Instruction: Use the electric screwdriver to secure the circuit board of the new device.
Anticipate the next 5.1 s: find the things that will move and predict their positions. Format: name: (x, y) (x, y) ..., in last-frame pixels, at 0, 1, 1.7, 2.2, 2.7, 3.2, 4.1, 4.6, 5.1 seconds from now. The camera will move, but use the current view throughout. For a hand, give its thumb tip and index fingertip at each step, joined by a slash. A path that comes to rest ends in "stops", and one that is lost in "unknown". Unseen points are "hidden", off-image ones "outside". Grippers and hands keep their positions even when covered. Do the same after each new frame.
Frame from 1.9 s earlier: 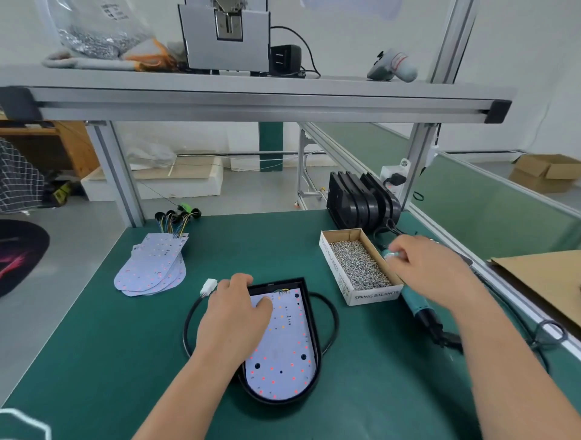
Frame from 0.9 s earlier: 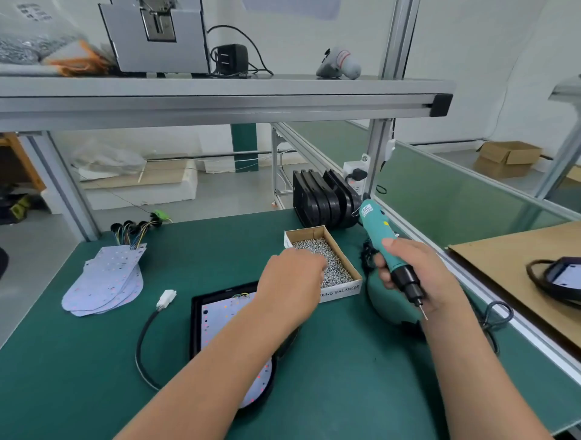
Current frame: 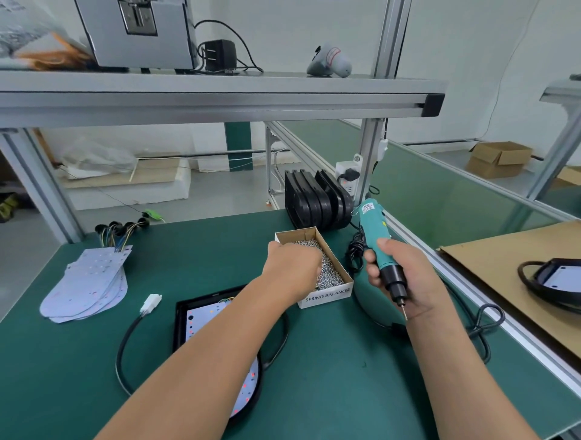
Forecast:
teal electric screwdriver: (380, 247) (314, 245) (293, 242) (291, 243) (285, 239) (294, 257) (273, 271) (253, 280) (237, 282)
small silver screw: hidden (206, 312) (228, 323) (229, 324) (228, 326) (230, 325) (230, 362) (222, 385) (214, 392)
left hand: (301, 263)/(313, 273) (205, 315)/(209, 316) (213, 337)/(228, 328) (213, 339)/(221, 336) (212, 341)/(223, 334) (211, 339)/(223, 326) (220, 339)/(199, 317) (223, 341)/(196, 318) (221, 342)/(194, 326)
right hand: (377, 240)/(366, 242) (301, 230)/(297, 233) (289, 213)/(282, 221) (292, 214)/(284, 222) (274, 224)/(262, 211) (279, 233)/(282, 237) (253, 255)/(256, 257) (231, 277)/(230, 271) (212, 291)/(212, 280)

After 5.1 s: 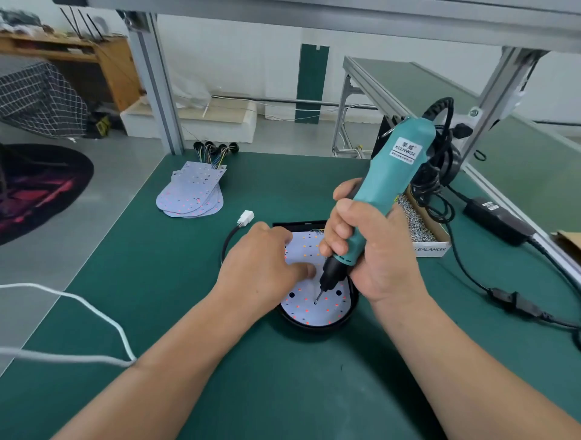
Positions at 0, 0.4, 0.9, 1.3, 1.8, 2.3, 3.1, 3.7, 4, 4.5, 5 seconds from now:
teal electric screwdriver: (377, 198) (363, 195) (426, 179) (440, 191) (441, 194) (448, 192) (448, 192) (447, 190) (445, 188) (440, 186) (435, 194)
black housing with white circuit board: (314, 274) (314, 274) (315, 273) (326, 271) stops
left hand: (315, 264)/(288, 245) (309, 263)/(288, 259) (312, 260)/(289, 240) (280, 239)/(299, 231) (304, 247)/(322, 242) (327, 233)/(322, 250) (324, 252)/(328, 254) (332, 261)/(335, 252) (331, 261)/(334, 252) (322, 257)/(326, 248) (319, 252)/(325, 244)
right hand: (337, 206)/(335, 197) (309, 226)/(318, 232) (366, 198)/(359, 178) (415, 173)/(419, 168) (421, 175)/(424, 170) (428, 172)/(434, 166) (428, 171)/(433, 165) (426, 170)/(429, 163) (422, 171)/(426, 163) (414, 163)/(413, 165) (416, 166)/(414, 175)

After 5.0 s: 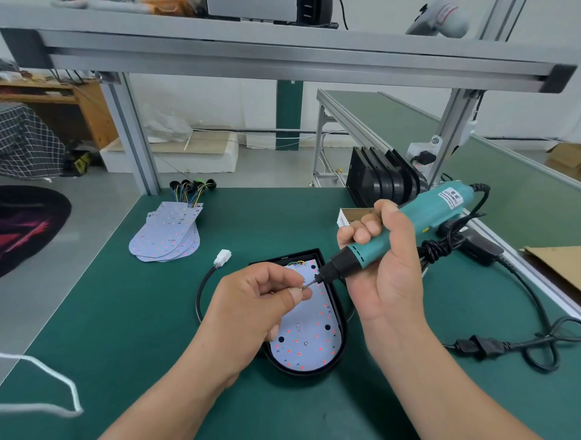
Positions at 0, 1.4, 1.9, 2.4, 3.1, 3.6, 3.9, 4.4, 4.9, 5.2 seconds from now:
teal electric screwdriver: (399, 229) (409, 228) (413, 222) (397, 214) (390, 212) (390, 211) (388, 211) (376, 209) (373, 206) (357, 200)
small silver screw: (302, 288) (316, 275) (320, 273) (318, 278) stops
left hand: (293, 292)/(298, 285) (290, 291)/(294, 283) (317, 312)/(292, 328) (322, 310)/(297, 325) (324, 308)/(301, 325) (325, 306)/(301, 324) (326, 306)/(300, 324) (322, 306)/(298, 325) (324, 306)/(303, 321) (326, 308)/(302, 323)
right hand: (378, 203)/(378, 211) (391, 202)/(392, 212) (383, 205)/(390, 209) (360, 209)/(364, 211) (352, 211)/(355, 214) (352, 210)/(354, 212) (347, 210)/(350, 214) (336, 213)/(338, 210) (335, 208)/(337, 208) (321, 208)/(324, 207)

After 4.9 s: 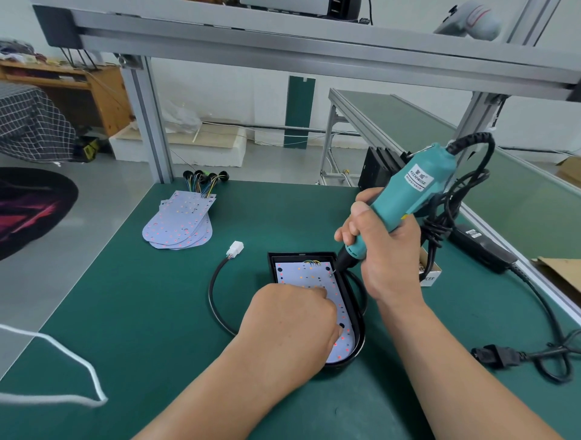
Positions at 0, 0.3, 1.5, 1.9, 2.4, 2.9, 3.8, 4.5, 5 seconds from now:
teal electric screwdriver: (395, 205) (378, 199) (438, 203) (445, 213) (442, 217) (452, 222) (449, 220) (445, 220) (439, 222)
small silver screw: (332, 273) (332, 273) hidden hidden hidden hidden hidden hidden (344, 263)
left hand: (340, 302)/(317, 316) (341, 304)/(316, 317) (324, 280)/(320, 280) (331, 264)/(328, 267) (327, 277)/(327, 278) (313, 275)/(323, 279) (326, 253)/(336, 241) (330, 257)/(339, 261) (327, 272)/(342, 268)
right hand: (356, 205)/(357, 205) (341, 204)/(344, 204) (405, 191)/(406, 189) (422, 194)/(424, 195) (420, 198)/(422, 199) (435, 199)/(438, 204) (435, 195)/(438, 200) (433, 197)/(434, 199) (422, 199)/(423, 200)

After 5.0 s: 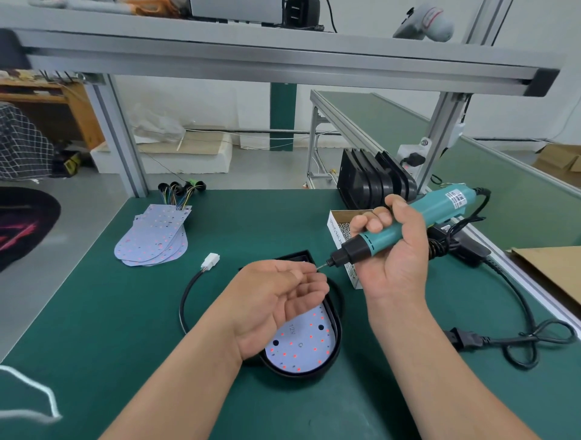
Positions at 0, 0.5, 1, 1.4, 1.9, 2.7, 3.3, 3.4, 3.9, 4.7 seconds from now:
teal electric screwdriver: (404, 223) (406, 222) (409, 221) (408, 219) (396, 224) (400, 224) (385, 217) (383, 216) (364, 210) (386, 208)
small silver screw: (316, 269) (319, 268) (320, 275) (322, 279) (314, 275) (313, 272) (309, 283) (310, 283) (307, 285) hidden
left hand: (299, 280)/(314, 275) (309, 271)/(318, 274) (311, 279)/(324, 270) (307, 283)/(324, 275) (300, 275)/(316, 255) (286, 272)/(280, 257) (284, 280)/(280, 276) (284, 279)/(281, 276) (286, 279)/(279, 275) (291, 280)/(283, 276)
right hand: (386, 202)/(388, 202) (390, 201)/(392, 199) (390, 201)/(391, 200) (387, 200)/(388, 200) (383, 199)/(377, 204) (383, 201)/(383, 210) (355, 203)/(359, 209) (351, 204)/(355, 208) (328, 211)/(331, 213) (339, 217)/(339, 202)

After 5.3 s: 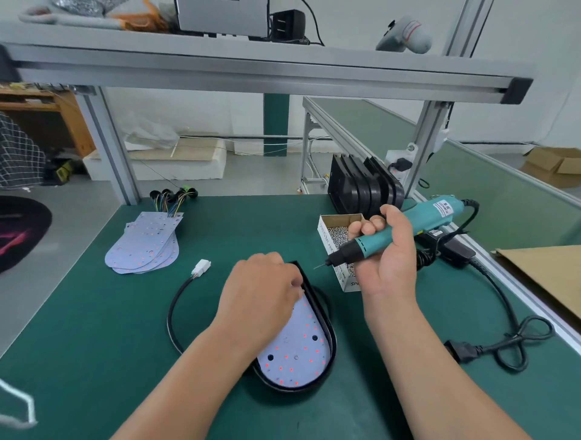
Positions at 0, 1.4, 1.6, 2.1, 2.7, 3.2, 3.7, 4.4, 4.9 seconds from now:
teal electric screwdriver: (397, 230) (396, 225) (381, 228) (382, 226) (382, 226) (367, 226) (427, 226) (456, 234) (460, 234)
left hand: (299, 283)/(297, 284) (298, 285)/(298, 284) (298, 289)/(293, 283) (288, 295)/(288, 287) (287, 296)/(286, 288) (286, 291)/(284, 279) (282, 268)/(291, 275) (356, 251)/(347, 258) (352, 255)/(351, 259)
right hand: (380, 207)/(381, 212) (381, 202)/(382, 205) (365, 206)/(364, 206) (364, 207)/(365, 205) (361, 208)/(362, 206) (348, 203)/(342, 211) (418, 199)/(416, 209) (443, 207)/(449, 216) (449, 209)/(454, 218)

